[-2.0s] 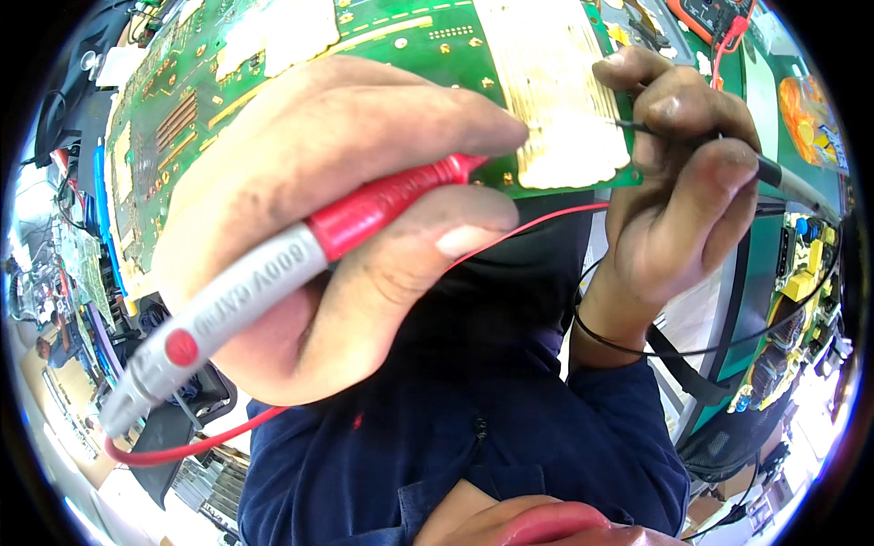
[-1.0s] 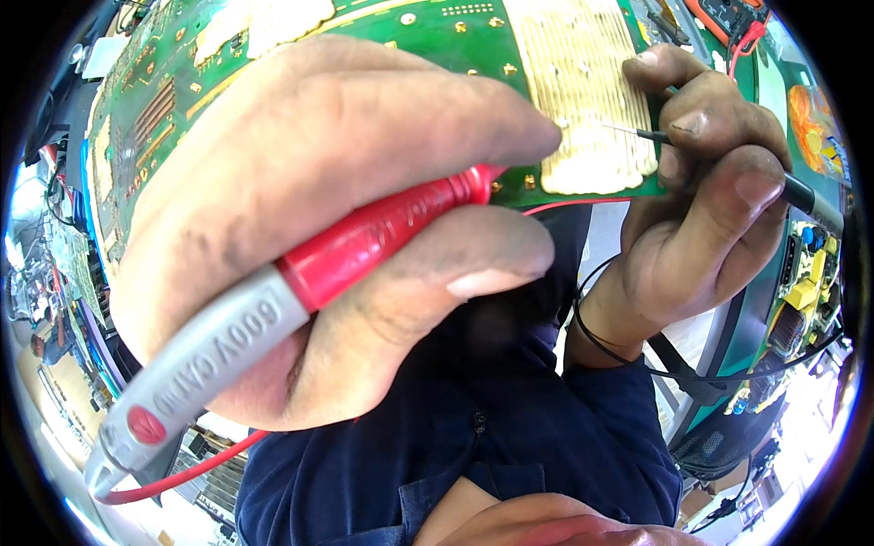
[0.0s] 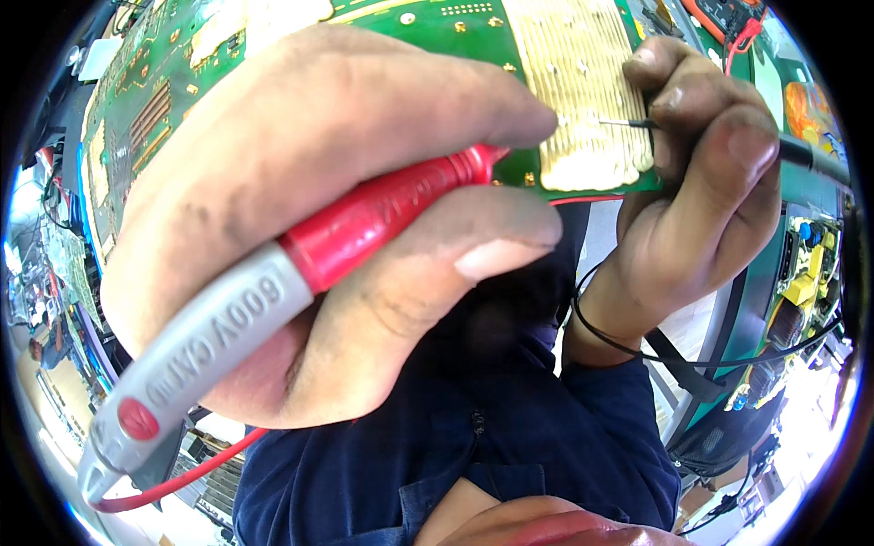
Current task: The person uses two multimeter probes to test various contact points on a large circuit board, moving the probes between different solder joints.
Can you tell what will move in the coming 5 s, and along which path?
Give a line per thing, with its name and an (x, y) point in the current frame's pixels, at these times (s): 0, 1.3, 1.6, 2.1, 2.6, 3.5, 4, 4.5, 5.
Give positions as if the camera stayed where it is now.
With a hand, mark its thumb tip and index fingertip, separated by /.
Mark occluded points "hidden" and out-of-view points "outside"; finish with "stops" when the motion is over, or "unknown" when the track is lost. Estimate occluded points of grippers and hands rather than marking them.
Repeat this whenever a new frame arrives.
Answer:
red and grey multimeter probe: (283, 273) (303, 250) (248, 262) (240, 177) (256, 181) (268, 161) (261, 168) (253, 185) (264, 181)
black and grey multimeter probe: (789, 147) (772, 103) (790, 110) hidden (765, 71) (719, 130) (710, 156) (763, 119) (768, 109)
left hand: (496, 221)/(440, 78) (532, 185)/(453, 59) (517, 184)/(435, 47) (480, 107)/(426, 15) (543, 108)/(424, 37) (527, 98)/(405, 52) (528, 114)/(406, 56) (511, 117)/(409, 54) (511, 109)/(413, 45)
right hand: (769, 163)/(678, 101) (750, 83)/(644, 61) (740, 62)/(643, 44) unknown

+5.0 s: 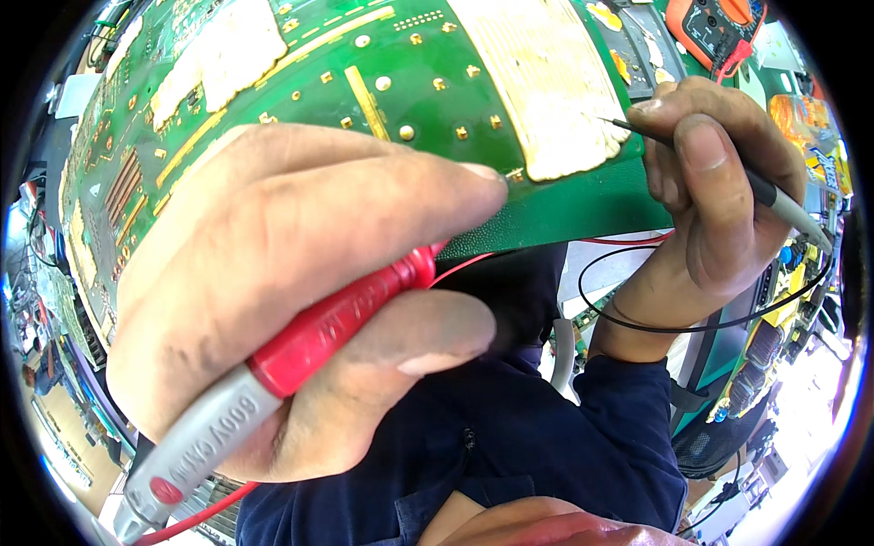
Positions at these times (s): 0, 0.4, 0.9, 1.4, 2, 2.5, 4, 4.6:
red and grey multimeter probe: (264, 381) (271, 366) (266, 348) (261, 321) (226, 300) (242, 287) (256, 344) (261, 335)
black and grey multimeter probe: (757, 186) (748, 173) (735, 192) (731, 196) (700, 126) (692, 119) (702, 136) (709, 159)
left hand: (471, 317)/(375, 161) (477, 297)/(378, 150) (479, 280)/(396, 141) (504, 268)/(414, 133) (447, 276)/(438, 141) (452, 255)/(440, 134) (481, 300)/(403, 143) (465, 286)/(396, 145)
right hand: (712, 146)/(663, 102) (699, 134)/(647, 97) (683, 176)/(628, 96) (673, 171)/(629, 75) (776, 101)/(660, 59) (707, 75)/(600, 29) (741, 109)/(661, 96) (758, 135)/(679, 97)

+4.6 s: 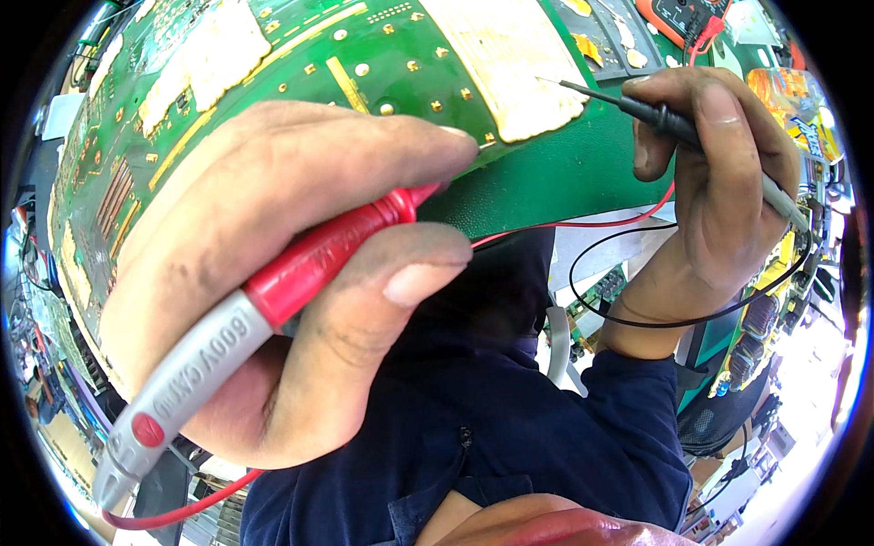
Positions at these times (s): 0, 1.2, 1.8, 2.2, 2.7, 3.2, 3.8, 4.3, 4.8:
red and grey multimeter probe: (255, 311) (221, 195) (234, 213) (220, 176) (232, 187) (232, 200) (239, 186) (256, 190) (277, 190)
black and grey multimeter probe: (684, 130) (678, 85) (661, 91) (668, 87) (671, 87) (659, 84) (658, 82) (659, 90) (693, 118)
left hand: (449, 245)/(379, 130) (489, 73)/(403, 24) (470, 77)/(387, 40) (466, 78)/(418, 29) (469, 74)/(398, 30) (447, 95)/(392, 35) (447, 81)/(394, 32) (456, 75)/(404, 27) (448, 112)/(445, 48)
right hand: (730, 101)/(650, 74) (685, 23)/(607, 35) (680, 32)/(612, 53) (681, 25)/(590, 46) (696, 18)/(586, 41) (672, 34)/(610, 42) (685, 13)/(573, 27) (671, 12)/(571, 6) (614, 30)/outside

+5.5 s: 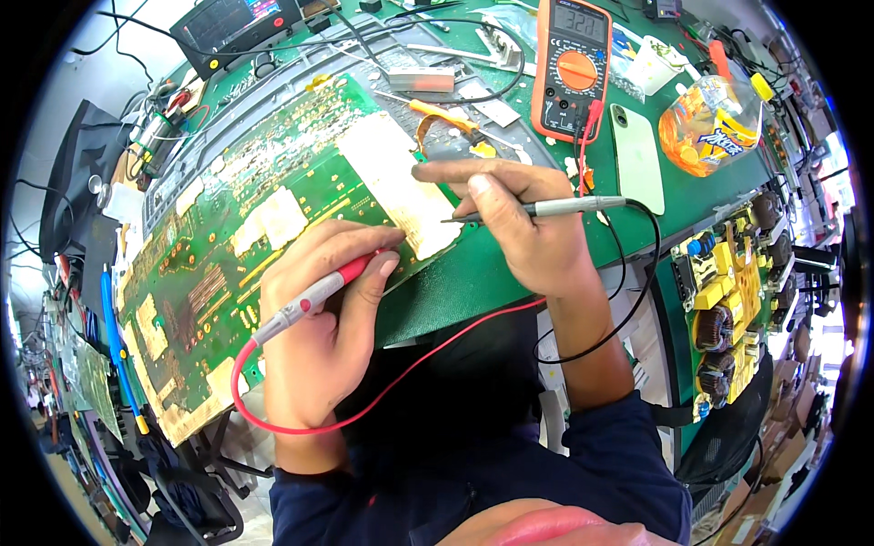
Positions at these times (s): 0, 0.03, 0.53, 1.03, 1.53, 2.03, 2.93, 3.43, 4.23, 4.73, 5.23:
red and grey multimeter probe: (321, 291) (319, 294) (328, 289) (334, 303) (282, 319) (288, 317) (298, 330) (293, 324) (295, 324) (297, 327) (296, 299)
black and grey multimeter probe: (535, 209) (535, 209) (542, 212) (557, 251) (569, 226) (517, 233) (484, 242) (480, 232) (478, 234) (481, 234) (485, 231)
left hand: (386, 258)/(395, 237) (387, 257)/(395, 237) (394, 262)/(397, 247) (388, 296)/(397, 276) (347, 308)/(353, 276) (355, 300)/(357, 270) (355, 302)/(351, 270) (350, 296)/(346, 264) (354, 296)/(350, 264) (357, 296)/(353, 267) (360, 280)/(364, 256)
right hand: (475, 181)/(439, 173) (475, 180)/(439, 172) (482, 179)/(444, 173) (501, 210)/(456, 198) (506, 183)/(459, 183) (466, 186)/(423, 182) (454, 194)/(411, 191) (465, 169)/(440, 230) (464, 178)/(438, 233) (466, 179)/(440, 233) (475, 161)/(449, 227)

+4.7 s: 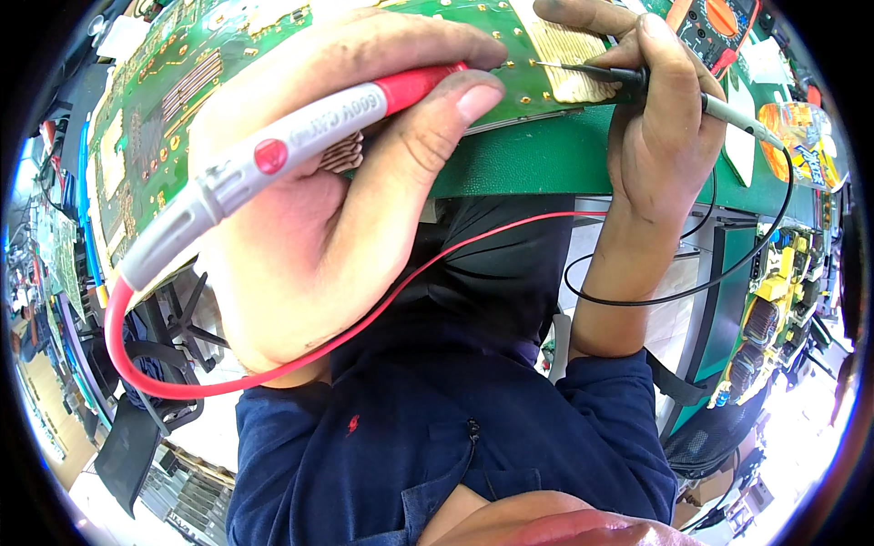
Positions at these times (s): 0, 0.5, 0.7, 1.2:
red and grey multimeter probe: (335, 116) (344, 75) (326, 76) (343, 69)
left hand: (479, 80)/(473, 44) (477, 67)/(489, 40) (461, 63)/(486, 44) (479, 57)/(490, 40)
right hand: (676, 16)/(595, 63) (680, 9)/(612, 61) (634, 5)/(564, 6) (630, 10)/(550, 15)

